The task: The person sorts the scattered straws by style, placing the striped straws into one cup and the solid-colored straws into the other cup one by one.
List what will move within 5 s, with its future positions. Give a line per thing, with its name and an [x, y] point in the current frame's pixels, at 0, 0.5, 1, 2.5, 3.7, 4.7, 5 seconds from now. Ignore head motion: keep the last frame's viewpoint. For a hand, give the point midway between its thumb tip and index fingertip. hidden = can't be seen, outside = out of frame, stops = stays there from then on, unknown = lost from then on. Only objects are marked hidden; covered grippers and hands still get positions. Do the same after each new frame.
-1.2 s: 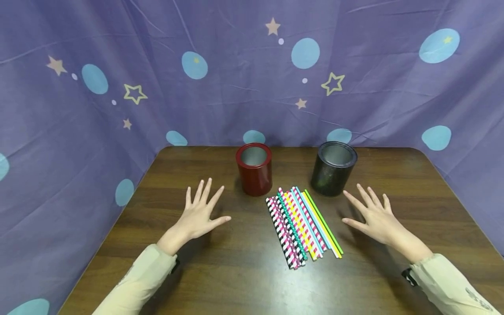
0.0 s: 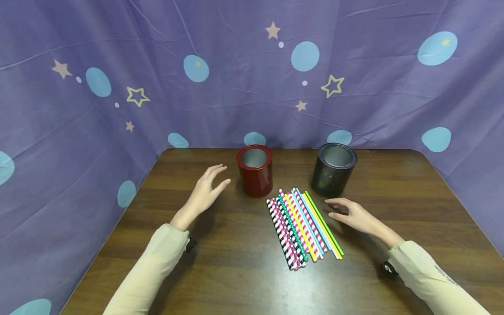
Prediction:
solid green straw: [324, 223] [324, 223] [324, 223] [328, 221] [323, 197] [304, 172] [300, 164]
left hand: [222, 174] [227, 166] [235, 165] stops
right hand: [322, 207] [318, 209] [316, 212] [313, 212] [312, 187] [299, 166] [295, 160]

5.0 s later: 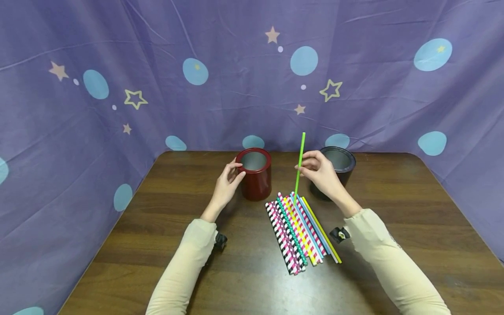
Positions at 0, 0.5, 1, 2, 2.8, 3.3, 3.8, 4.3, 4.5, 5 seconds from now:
solid green straw: [300, 167] [294, 154] [290, 143] [271, 150] [265, 162] stops
right hand: [295, 163] [288, 149] [284, 141] [269, 141] [275, 156] [281, 170] [287, 180] [295, 189] [297, 192] [303, 202]

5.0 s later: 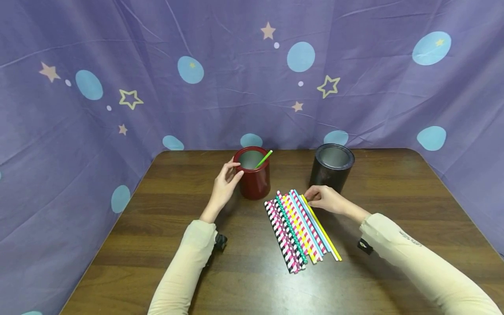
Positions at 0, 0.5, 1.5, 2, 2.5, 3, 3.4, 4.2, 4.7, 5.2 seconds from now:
solid yellow straw: [321, 227] [321, 227] [326, 225] [326, 222] [322, 216] [315, 202] [310, 194] [296, 176] [291, 161] [288, 149]
right hand: [301, 201] [305, 208] [305, 210] [306, 207] [302, 200] [301, 186] [299, 176] [292, 153] [289, 147] [290, 137]

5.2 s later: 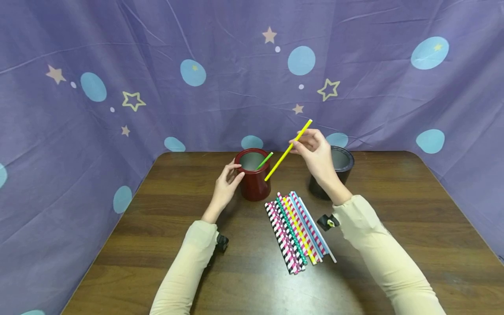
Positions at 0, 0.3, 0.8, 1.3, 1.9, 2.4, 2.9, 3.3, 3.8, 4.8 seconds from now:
solid yellow straw: [288, 151] [286, 144] [278, 148] [272, 154] [259, 166] stops
right hand: [290, 139] [288, 136] [281, 139] [275, 144] [272, 151] [276, 161] [282, 173] [285, 182] [292, 191] [302, 208]

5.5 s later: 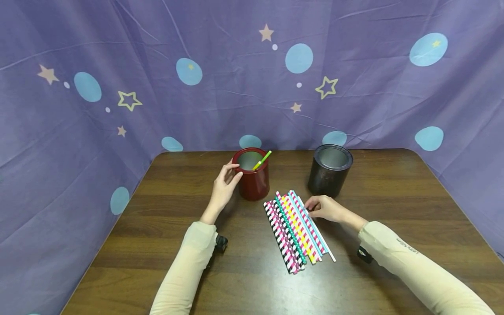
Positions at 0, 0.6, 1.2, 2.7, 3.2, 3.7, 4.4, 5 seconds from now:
solid white straw: [317, 228] [317, 229] [321, 227] [324, 217] [322, 209] [316, 200] [303, 177] [296, 162]
right hand: [301, 212] [301, 212] [302, 211] [307, 201] [307, 191] [305, 178] [298, 163] [293, 153]

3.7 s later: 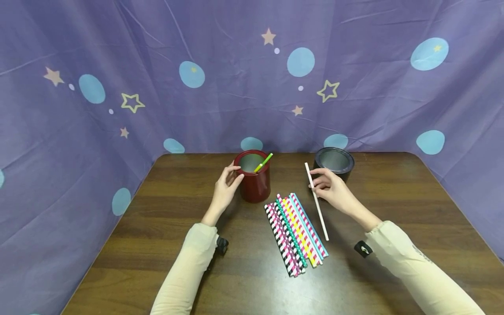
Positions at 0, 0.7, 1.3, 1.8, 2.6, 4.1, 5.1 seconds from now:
solid white straw: [317, 202] [304, 180] [297, 165] [294, 155] [286, 146] [265, 162] [265, 162]
right hand: [306, 180] [299, 165] [294, 156] [293, 149] [284, 140] [277, 163] [284, 187]

